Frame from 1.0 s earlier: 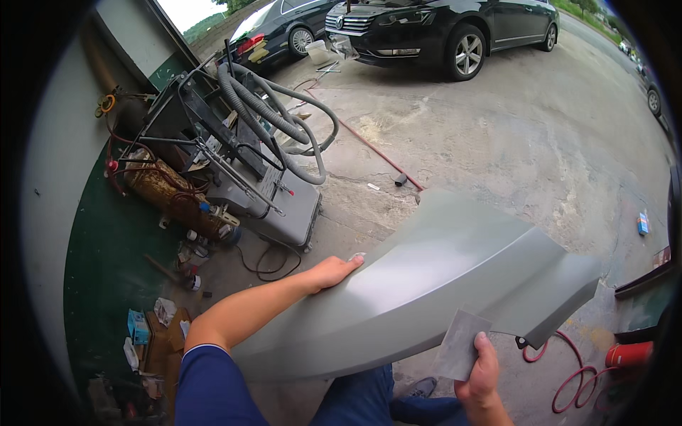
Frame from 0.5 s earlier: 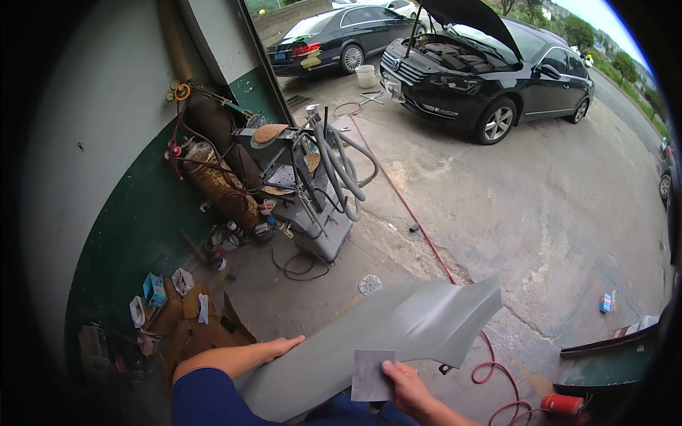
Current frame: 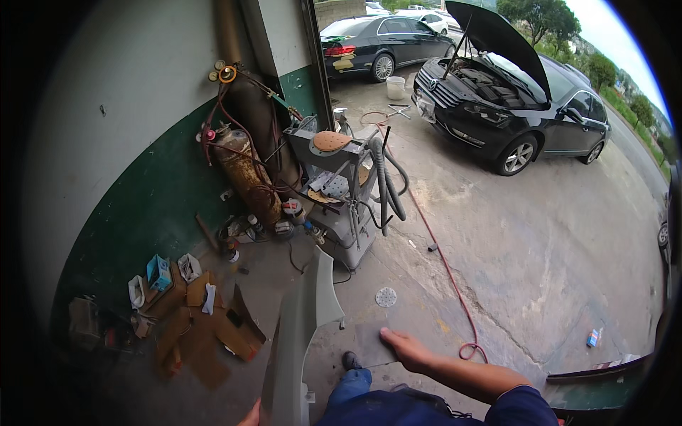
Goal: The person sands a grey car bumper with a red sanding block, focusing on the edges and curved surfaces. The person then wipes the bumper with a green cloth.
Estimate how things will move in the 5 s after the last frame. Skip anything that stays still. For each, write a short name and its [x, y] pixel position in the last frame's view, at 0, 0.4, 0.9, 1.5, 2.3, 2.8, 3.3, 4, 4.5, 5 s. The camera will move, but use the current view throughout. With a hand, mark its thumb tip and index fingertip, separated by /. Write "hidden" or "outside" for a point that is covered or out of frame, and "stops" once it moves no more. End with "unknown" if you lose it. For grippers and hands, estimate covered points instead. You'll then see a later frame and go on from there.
grey car fender panel: [293, 335] [249, 324] [260, 309] [309, 308] [438, 326] [469, 271] [496, 241] [477, 176] [437, 138] [400, 109]
grey sandpaper sheet: [374, 344] [357, 186] [340, 141] [338, 134] [338, 134] [338, 134] hidden hidden hidden hidden
left hand: [268, 381]/[279, 393] [265, 348]/[279, 360] [288, 301]/[302, 314] [350, 268]/[356, 284] [449, 372]/[444, 382] [471, 316]/[466, 331] [493, 253]/[494, 270] [470, 177]/[474, 192] [439, 146]/[446, 156] [408, 115]/[415, 122]
right hand: [387, 325]/[378, 340] [368, 180]/[369, 183] [345, 137]/[352, 129] [375, 136]/[374, 140] [511, 242]/[507, 245] [537, 274]/[530, 280] [558, 231]/[553, 232] [544, 164]/[541, 168] [514, 141]/[512, 144] [466, 103]/[465, 108]

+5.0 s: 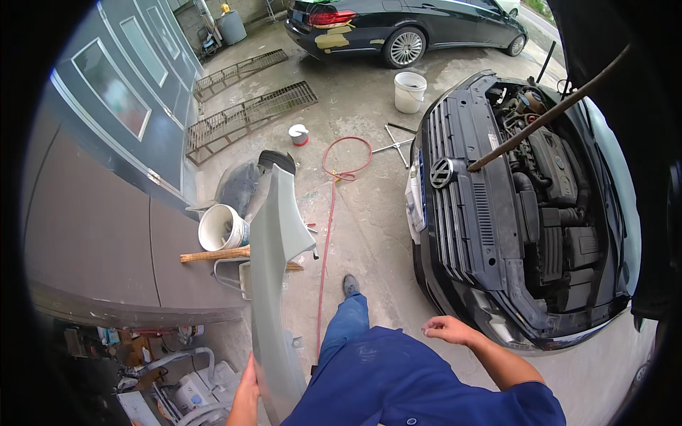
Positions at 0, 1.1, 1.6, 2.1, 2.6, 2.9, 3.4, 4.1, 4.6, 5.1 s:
grey car fender panel: [270, 288] [296, 102] [286, 71] [263, 57] [259, 54] [255, 46] [244, 40] [241, 26] [235, 24] [223, 14]
green cloth: outside outside outside outside [327, 2] outside [263, 13] [255, 3] [244, 5] [235, 10]
left hand: [250, 349]/[271, 353] [265, 113]/[270, 126] [267, 82]/[273, 91] [256, 62]/[260, 70] [246, 58]/[250, 65] [239, 49]/[243, 55] [227, 43]/[229, 48] [232, 27]/[230, 33] [230, 28]/[227, 35] [211, 19]/[214, 20]
right hand: [425, 335]/[422, 331] [364, 104]/[365, 108] [343, 50]/[347, 48] [325, 3]/outside outside outside [267, 9]/[268, 8] [256, 3]/[256, 3] [244, 5]/[242, 6] [238, 10]/[233, 10]

